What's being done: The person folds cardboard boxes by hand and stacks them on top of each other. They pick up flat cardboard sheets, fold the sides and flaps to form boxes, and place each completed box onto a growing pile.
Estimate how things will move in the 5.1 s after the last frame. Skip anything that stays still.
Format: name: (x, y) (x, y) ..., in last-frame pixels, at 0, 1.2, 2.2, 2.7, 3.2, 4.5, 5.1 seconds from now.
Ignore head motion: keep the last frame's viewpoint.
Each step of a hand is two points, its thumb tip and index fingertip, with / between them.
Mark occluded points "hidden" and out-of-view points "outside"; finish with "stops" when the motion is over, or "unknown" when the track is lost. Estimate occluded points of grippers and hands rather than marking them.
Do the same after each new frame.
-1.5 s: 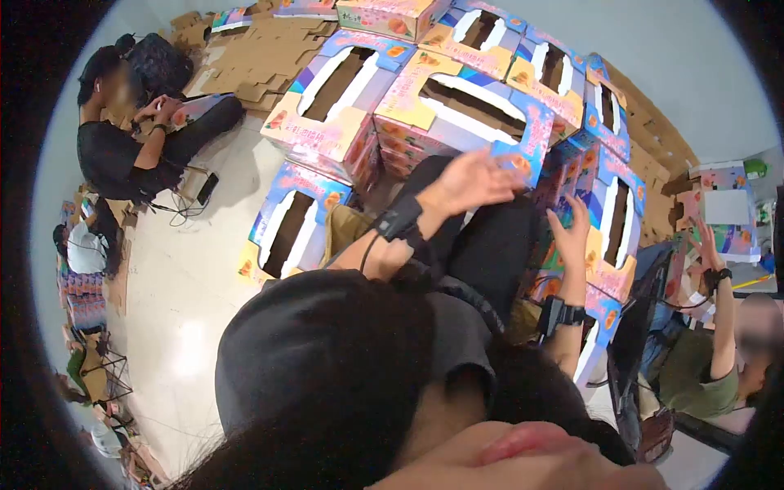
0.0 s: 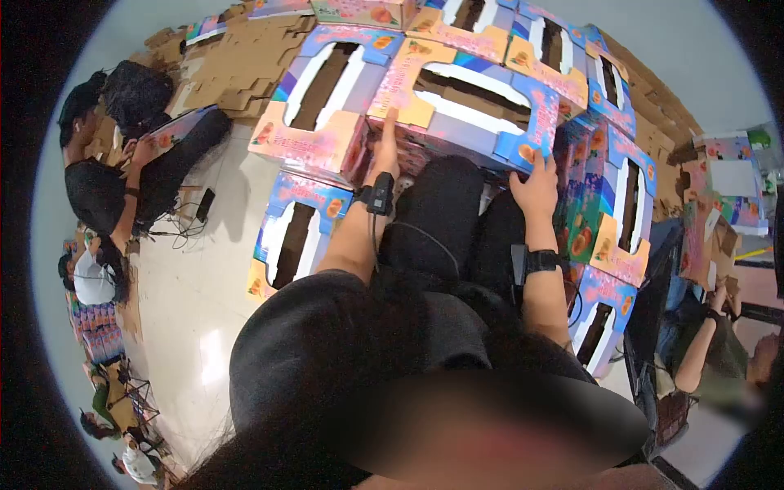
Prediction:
left hand: (392, 116)/(394, 127) (402, 118)/(386, 131) (398, 116)/(397, 123) (330, 173)/(357, 168) (319, 243)/(285, 220) (314, 155)/(282, 159) (318, 151)/(268, 145)
right hand: (516, 175)/(542, 150) (520, 174)/(539, 150) (516, 176)/(539, 147) (514, 174)/(537, 149) (517, 178)/(532, 151) (520, 178)/(540, 157) (518, 188)/(538, 165)

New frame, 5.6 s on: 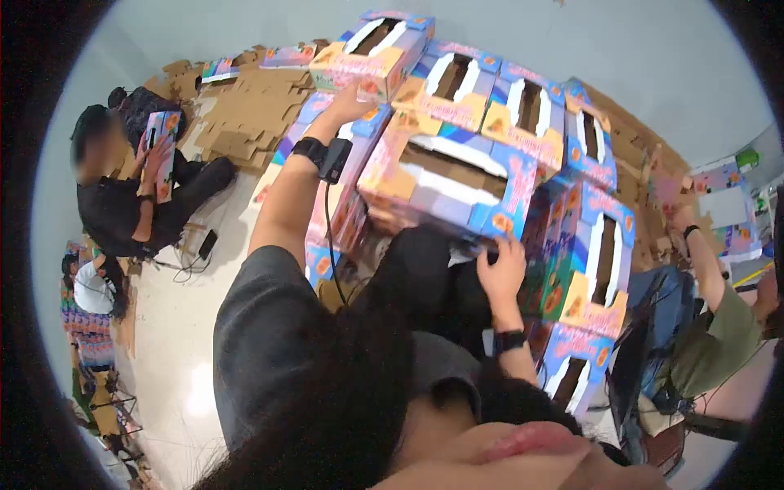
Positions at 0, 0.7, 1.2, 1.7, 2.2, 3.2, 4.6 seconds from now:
colorful peach cardboard box: (372, 51) (375, 42) (381, 42) (390, 68) (440, 187) (411, 270) (195, 349)
left hand: (380, 104)/(363, 77) (397, 81)/(374, 47) (386, 66)/(371, 44) (375, 67)/(352, 51) (348, 248)/(321, 178) (349, 348)/(336, 321) (137, 326)/(134, 303)
right hand: (487, 252)/(500, 237) (490, 234)/(495, 224) (487, 239)/(491, 231) (465, 248)/(470, 241) (504, 250)/(517, 218) (549, 293)/(545, 262) (336, 342)/(326, 298)

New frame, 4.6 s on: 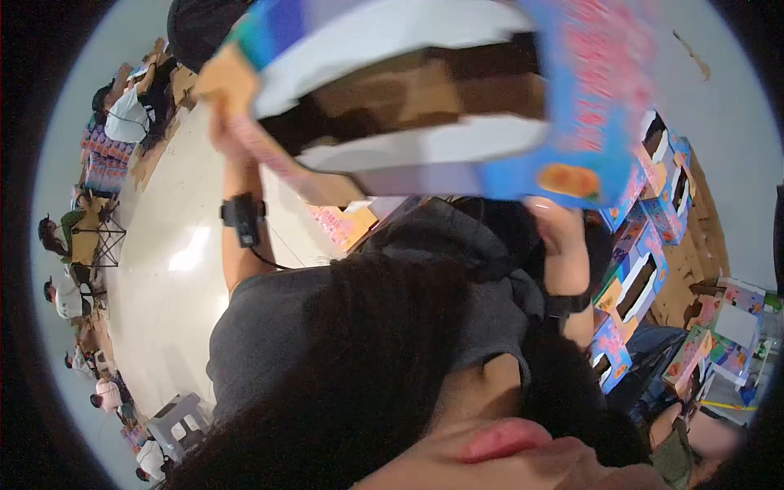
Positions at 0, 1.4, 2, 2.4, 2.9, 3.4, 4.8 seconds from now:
colorful peach cardboard box: (423, 98) (340, 171) (351, 169) (354, 170) (360, 167) (392, 169) (392, 169)
colorful peach cardboard box: outside outside outside outside outside outside (480, 58)
left hand: (213, 100)/(222, 79) (279, 185)/(293, 183) (291, 179)/(305, 176) (290, 181)/(303, 176) (293, 184)/(310, 179) (303, 171)/(277, 165) (409, 81)/(417, 85)
right hand: (525, 208)/(531, 163) (457, 221)/(445, 215) (454, 223)/(444, 214) (451, 223)/(443, 216) (450, 224)/(442, 217) (484, 196)/(482, 196) (564, 154)/(530, 147)

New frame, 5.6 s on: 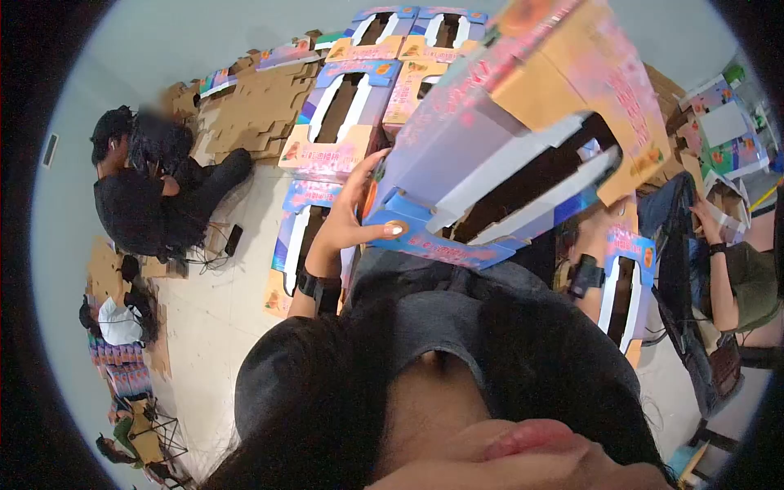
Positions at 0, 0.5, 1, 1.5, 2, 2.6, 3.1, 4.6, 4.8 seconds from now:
colorful peach cardboard box: (514, 153) (532, 137) (507, 163) (516, 150) (582, 113) (528, 109) (524, 125) (622, 129) (644, 134)
left hand: (400, 232)/(385, 151) (375, 196)/(371, 81) (403, 150)/(389, 62) (396, 144)/(389, 135) (469, 163)/(453, 129) (503, 182)/(482, 144) (460, 186)/(459, 156) (564, 133)/(547, 113) (609, 162)/(592, 130)
right hand: (628, 193)/(604, 172) (641, 226)/(631, 197) (625, 228)/(622, 204) (619, 185)/(614, 170) (625, 197)/(612, 182) (574, 214)/(553, 189) (603, 201)/(585, 188) (664, 192)/(651, 182) (680, 188)/(669, 179)

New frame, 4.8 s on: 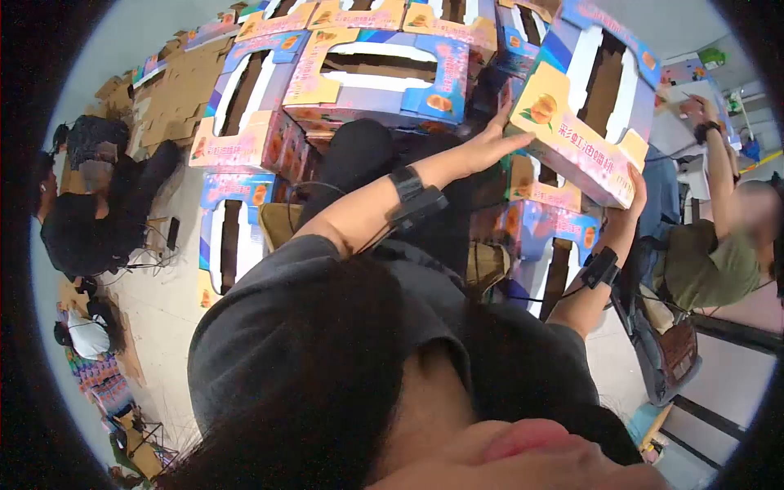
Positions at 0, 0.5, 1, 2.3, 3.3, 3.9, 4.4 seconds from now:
colorful peach cardboard box: (588, 104) (564, 126) (557, 137) stops
left hand: (533, 140)/(518, 99) (535, 191)/(521, 163) (536, 204)/(510, 173) (532, 216)/(512, 182) (292, 113)/(276, 91) (307, 123)/(286, 92) (326, 131)/(301, 89)
right hand: (631, 169)/(618, 157) (615, 168)/(603, 165) (593, 174)/(584, 175) (588, 176)/(598, 189) (506, 177)/(533, 145) (428, 124)/(447, 88) (412, 131)/(418, 98)

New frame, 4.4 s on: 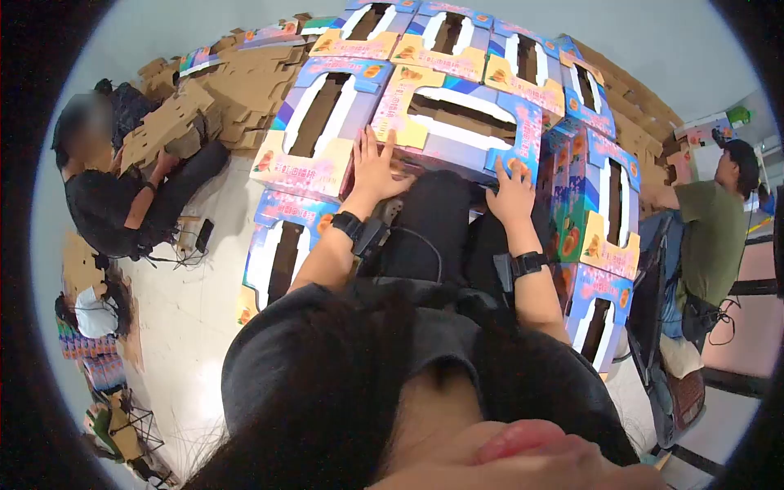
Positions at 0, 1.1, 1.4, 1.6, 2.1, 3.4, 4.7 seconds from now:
left hand: (410, 176)/(393, 128) (394, 177)/(395, 140) (396, 178)/(398, 141) (398, 181)/(400, 143) (400, 180)/(403, 143) (292, 238)/(262, 234) (360, 170)/(328, 129)
right hand: (490, 190)/(500, 159) (495, 192)/(504, 161) (494, 190)/(505, 161) (492, 190)/(506, 161) (491, 195)/(508, 162) (487, 211)/(497, 194) (489, 211)/(499, 197)

